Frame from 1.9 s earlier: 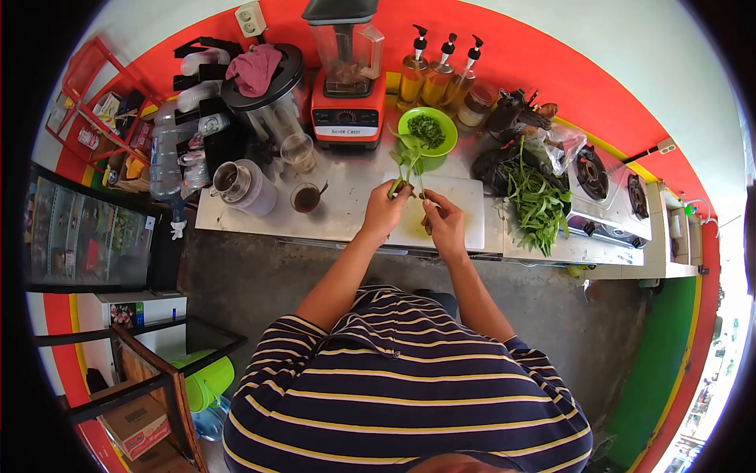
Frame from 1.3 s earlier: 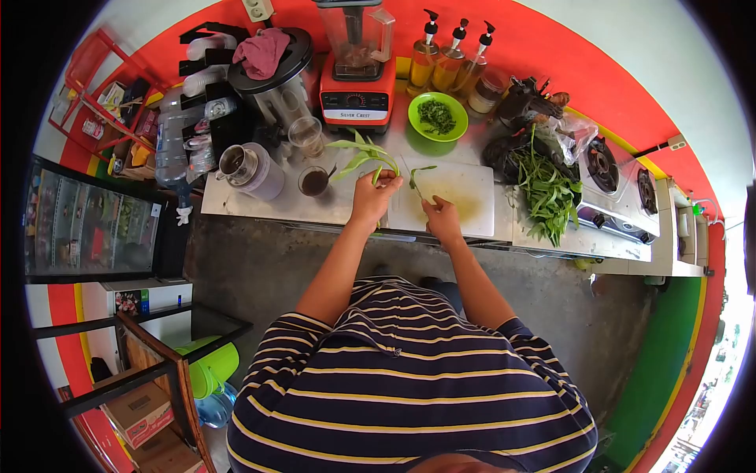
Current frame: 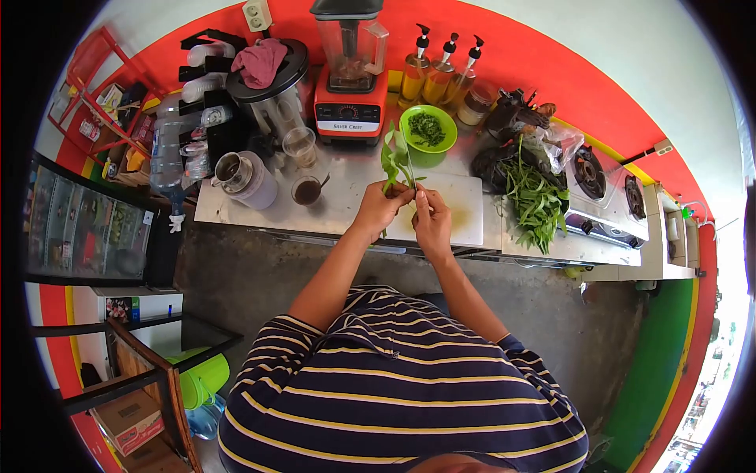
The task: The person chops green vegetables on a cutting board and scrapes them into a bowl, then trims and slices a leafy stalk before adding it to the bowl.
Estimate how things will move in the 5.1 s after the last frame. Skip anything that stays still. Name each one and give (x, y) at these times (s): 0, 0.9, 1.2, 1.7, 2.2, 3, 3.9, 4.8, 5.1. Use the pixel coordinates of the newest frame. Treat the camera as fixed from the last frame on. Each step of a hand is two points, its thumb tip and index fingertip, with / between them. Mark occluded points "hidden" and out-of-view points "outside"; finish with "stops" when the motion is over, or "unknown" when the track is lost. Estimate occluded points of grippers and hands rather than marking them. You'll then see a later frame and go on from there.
kitchen knife: (413, 183) (411, 202) (422, 208) (407, 209) (435, 194) (435, 163) (443, 148) (452, 211) (461, 219)
green vegetable stalk: (393, 175) (392, 189) (401, 194) (368, 206) (390, 207) (420, 176) (417, 163) (390, 200) (382, 208)
left hand: (415, 188)/(410, 193) (408, 203)/(408, 204) (413, 203)/(411, 206) (384, 213)/(384, 211) (409, 220)/(405, 215) (426, 180)/(419, 169) (429, 180)/(423, 169) (403, 202)/(396, 206) (394, 207)/(389, 212)
right hand: (418, 190)/(412, 183) (420, 202)/(406, 199) (425, 201)/(416, 197) (417, 213)/(416, 198) (452, 205)/(441, 190) (446, 184)/(438, 165) (447, 160)/(445, 150) (449, 219)/(452, 209) (455, 220)/(460, 213)

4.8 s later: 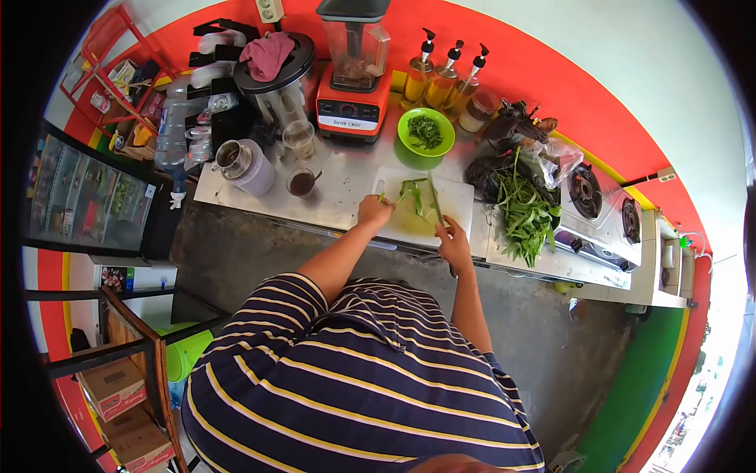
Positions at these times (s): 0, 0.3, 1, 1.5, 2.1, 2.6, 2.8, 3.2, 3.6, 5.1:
kitchen knife: (439, 215) (448, 224) (407, 206) (453, 218) (436, 212) (430, 205) (424, 214) (422, 210) (422, 208) (429, 199)
green vegetable stalk: (382, 199) (372, 206) (339, 212) (393, 207) (436, 193) (442, 189) (431, 181) (428, 176) (425, 173) (435, 179)
trimmed green leaves: (413, 194) (413, 194) (392, 186) (405, 178) stops
left hand: (393, 201)/(387, 205) (383, 206)/(379, 210) (342, 196)/(348, 195) (396, 197)/(400, 193) (436, 188)/(437, 184) (439, 190)/(446, 183) (428, 185)/(435, 177) (424, 177)/(431, 169) (421, 175)/(428, 167) (432, 170)/(439, 170)
right hand: (435, 223)/(440, 214) (442, 225)/(449, 218) (410, 215)/(411, 206) (449, 231)/(455, 216) (452, 233)/(450, 219) (445, 233)/(452, 204) (442, 238)/(447, 210) (441, 235)/(444, 207) (441, 234)/(444, 207) (449, 224)/(453, 199)

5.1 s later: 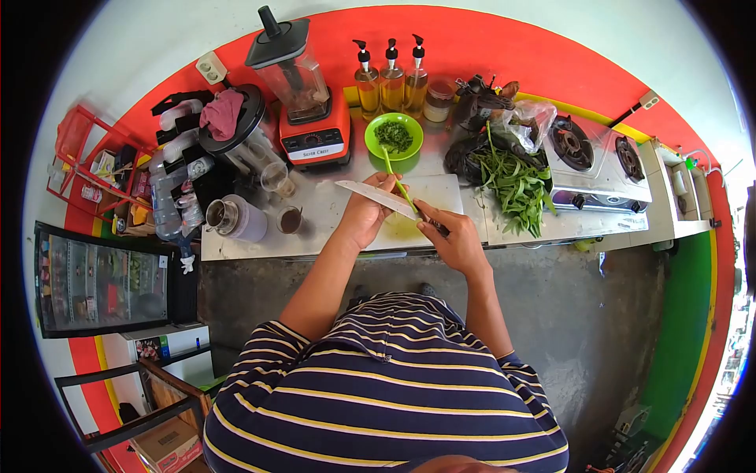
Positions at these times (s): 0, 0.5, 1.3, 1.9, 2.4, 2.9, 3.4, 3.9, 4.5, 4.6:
kitchen knife: (396, 205) (390, 208) (392, 203) (392, 198) (392, 174) (387, 171) (384, 170) (382, 163) (394, 143) (403, 140)
left hand: (392, 176)/(400, 173) (398, 177)/(407, 180) (397, 168)/(407, 173) (398, 176)/(407, 182) (411, 188)/(415, 187) (403, 184)/(405, 186) (398, 183)/(398, 187) (400, 178)/(399, 178) (406, 179)/(412, 164) (407, 183)/(412, 168)
right hand: (422, 223)/(419, 198) (417, 225)/(414, 200) (422, 222)/(417, 193) (419, 217)/(414, 189) (420, 199)/(420, 171) (412, 195)/(408, 165) (412, 193)/(405, 164) (410, 185)/(400, 155) (418, 171)/(414, 142) (425, 167)/(424, 138)

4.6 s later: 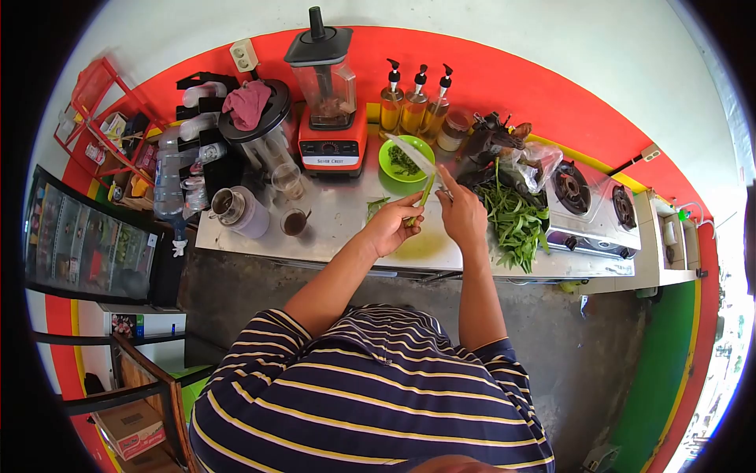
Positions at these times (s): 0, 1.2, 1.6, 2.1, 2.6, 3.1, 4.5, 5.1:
kitchen knife: (423, 163) (405, 233) (443, 244) (445, 240) (440, 241) (439, 236) (432, 242) (428, 236)
green vegetable stalk: (423, 199) (367, 227) (402, 242) (420, 239) stops
left hand: (420, 204)/(425, 192) (369, 226)/(368, 227) (397, 247)/(397, 241) (415, 245)/(427, 237) stops
right hand: (440, 192)/(443, 165) (413, 251)/(414, 239) (439, 257)/(445, 255) (448, 255)/(453, 258) (439, 256)/(447, 263) (439, 250)/(447, 253) (433, 258)/(440, 257) (427, 251)/(436, 252)

